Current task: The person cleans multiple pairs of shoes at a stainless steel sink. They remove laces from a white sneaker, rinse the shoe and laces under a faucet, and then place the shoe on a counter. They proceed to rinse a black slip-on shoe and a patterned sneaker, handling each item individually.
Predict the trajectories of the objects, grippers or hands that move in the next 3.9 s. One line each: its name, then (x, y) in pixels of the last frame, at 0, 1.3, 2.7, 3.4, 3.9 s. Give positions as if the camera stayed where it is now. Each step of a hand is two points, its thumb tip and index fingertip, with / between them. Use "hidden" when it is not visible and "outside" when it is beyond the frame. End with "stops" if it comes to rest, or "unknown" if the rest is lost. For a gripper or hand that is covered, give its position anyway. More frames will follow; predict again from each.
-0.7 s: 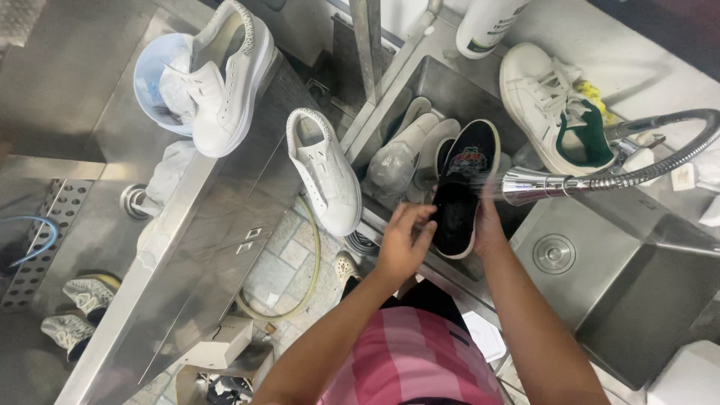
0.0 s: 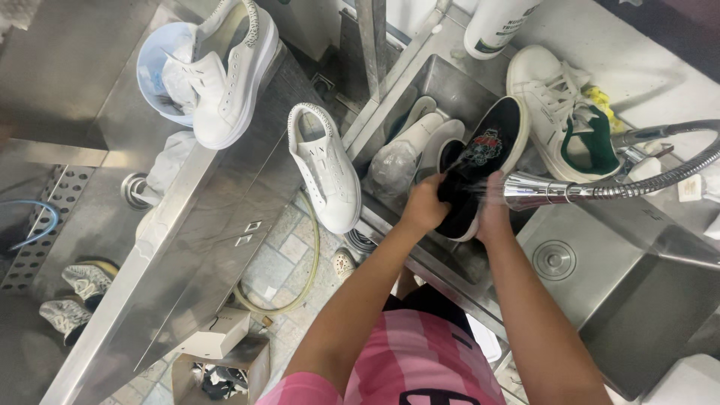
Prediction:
black slip-on shoe with tiger embroidery: (481, 166) (460, 200) (383, 112) (318, 113) (167, 178)
black slip-on shoe with tiger embroidery: (450, 156) hidden (461, 203) (441, 137) (447, 120)
left hand: (449, 198)/(444, 176) (423, 146)/(431, 147) (391, 140)/(391, 129) (349, 163)/(333, 142) (191, 203)/(191, 194)
right hand: (500, 171)/(472, 165) (501, 218)/(462, 209) (458, 205)/(462, 202) (486, 159)/(459, 145) (481, 154)/(468, 143)

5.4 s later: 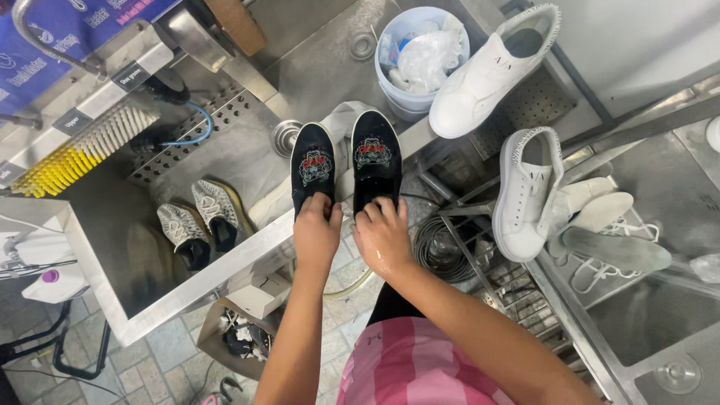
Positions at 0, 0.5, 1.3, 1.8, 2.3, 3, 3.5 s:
black slip-on shoe with tiger embroidery: (314, 174) (322, 173) (361, 227) (346, 240) (347, 242) (358, 249) (358, 250)
black slip-on shoe with tiger embroidery: (376, 166) (369, 177) (355, 196) stops
left hand: (339, 204)/(330, 206) (340, 203)/(334, 199) (342, 288)/(319, 264) (316, 263)/(310, 258) (310, 261)/(307, 260) (329, 257)/(323, 265) (331, 266)/(323, 273)
right hand: (355, 232)/(361, 222) (363, 251)/(367, 235) (401, 239)/(427, 151) (427, 272)/(425, 223) (422, 293)/(420, 233) (446, 309)/(434, 238) (454, 301)/(431, 228)

